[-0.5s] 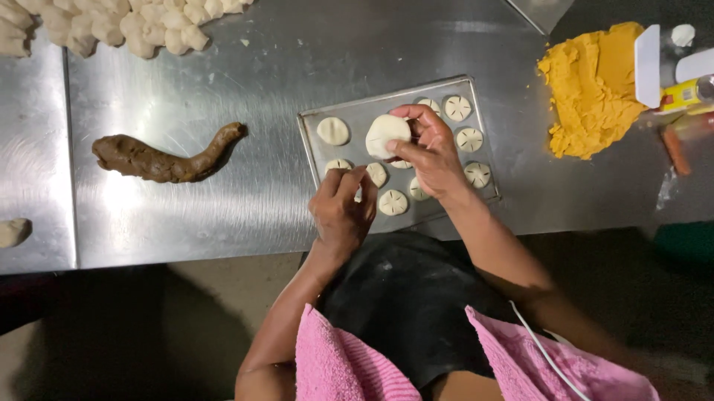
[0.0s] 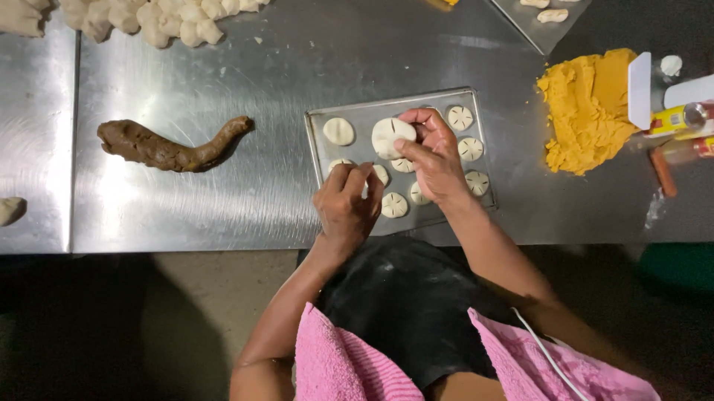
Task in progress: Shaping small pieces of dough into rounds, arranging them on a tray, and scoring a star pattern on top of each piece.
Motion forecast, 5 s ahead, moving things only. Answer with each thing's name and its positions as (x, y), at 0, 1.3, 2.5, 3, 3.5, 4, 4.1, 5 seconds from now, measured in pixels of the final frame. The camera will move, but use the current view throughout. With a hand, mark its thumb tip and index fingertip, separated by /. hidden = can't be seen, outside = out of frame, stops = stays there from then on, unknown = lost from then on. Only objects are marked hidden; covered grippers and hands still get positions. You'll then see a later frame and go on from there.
pale dough round: (339, 131) (339, 131) (360, 141) (393, 140) (392, 139) (397, 136) (402, 135) (403, 133)
small razor blade: hidden hidden (328, 184) (368, 170) (414, 154) hidden hidden hidden
left hand: (372, 174)/(370, 166) (381, 170)/(382, 160) (341, 188)/(336, 183) (382, 179)/(379, 167) (379, 173)/(379, 163) (377, 175)/(377, 165) (373, 184)/(374, 174) (379, 178)/(378, 169)
right hand: (399, 143)/(405, 120) (408, 138)/(425, 124) (363, 144)/(359, 122) (398, 144)/(397, 120) (402, 146)/(411, 127) (404, 147)/(418, 125) (404, 147)/(418, 103) (410, 141)/(420, 111)

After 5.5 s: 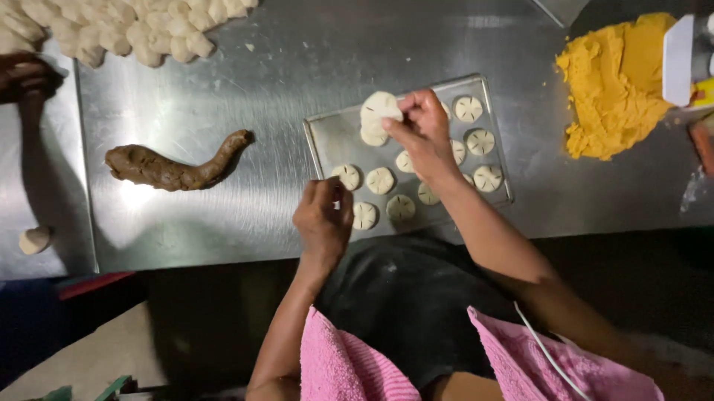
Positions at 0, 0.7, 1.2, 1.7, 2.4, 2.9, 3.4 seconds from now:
pale dough round: (380, 113) (355, 131) stops
small razor blade: hidden (367, 182) (435, 181) (157, 206) (5, 250) (89, 209) (89, 209)
left hand: (345, 190)/(344, 185) (351, 193)/(350, 187) (393, 193)/(393, 187) (168, 196)/(171, 195) (24, 247)/(15, 261) (303, 110)/(298, 104) (344, 114)/(345, 104)
right hand: (386, 122)/(402, 107) (364, 181)/(357, 165) (424, 190)/(421, 184) (392, 185)/(390, 179) (391, 192)/(391, 185) (401, 220)/(401, 216) (421, 237)/(419, 234)

